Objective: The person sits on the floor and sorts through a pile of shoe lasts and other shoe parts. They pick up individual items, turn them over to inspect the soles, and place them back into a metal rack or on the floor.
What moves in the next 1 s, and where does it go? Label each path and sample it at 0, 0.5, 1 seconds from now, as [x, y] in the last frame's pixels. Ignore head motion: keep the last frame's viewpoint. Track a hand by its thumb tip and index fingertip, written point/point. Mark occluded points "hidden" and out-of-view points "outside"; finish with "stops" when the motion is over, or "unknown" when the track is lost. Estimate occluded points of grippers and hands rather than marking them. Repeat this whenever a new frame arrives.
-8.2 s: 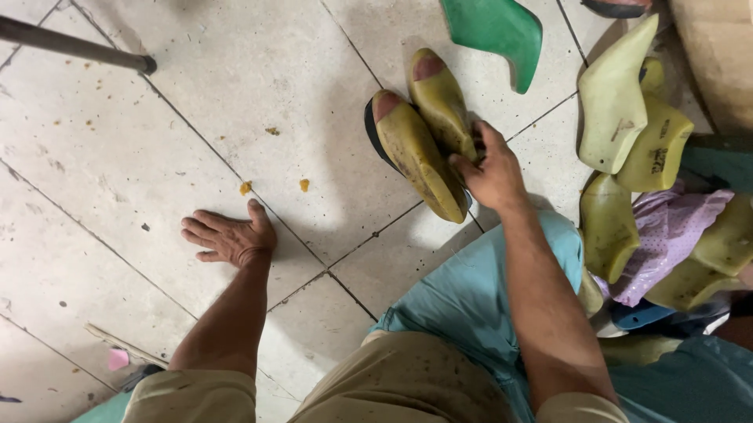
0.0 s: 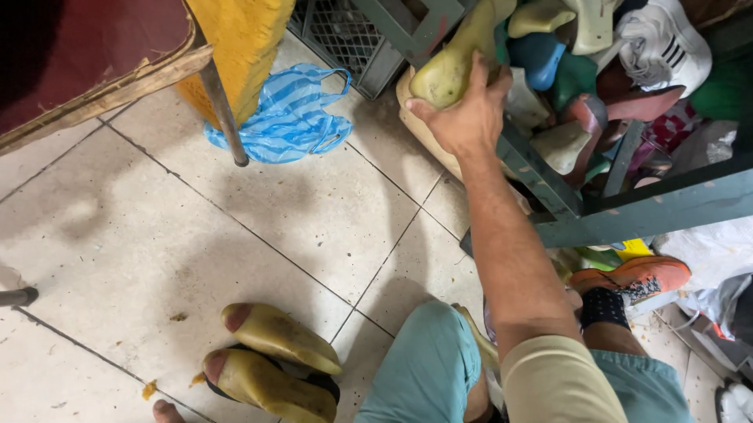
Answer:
pale yellow-green shoe last: [454, 63] [463, 46] hidden
right hand: [408, 106]/[479, 53] [479, 86]/[497, 72] [364, 244]/[366, 214]

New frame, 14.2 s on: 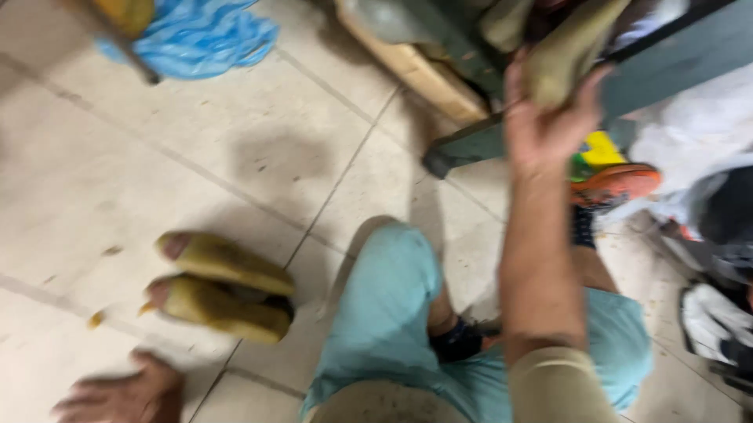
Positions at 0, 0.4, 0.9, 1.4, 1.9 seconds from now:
right hand: [591, 68]/[553, 61] [307, 327]/[282, 278] [285, 315]/[287, 282] [308, 309]/[309, 283] [249, 356]/[250, 307]

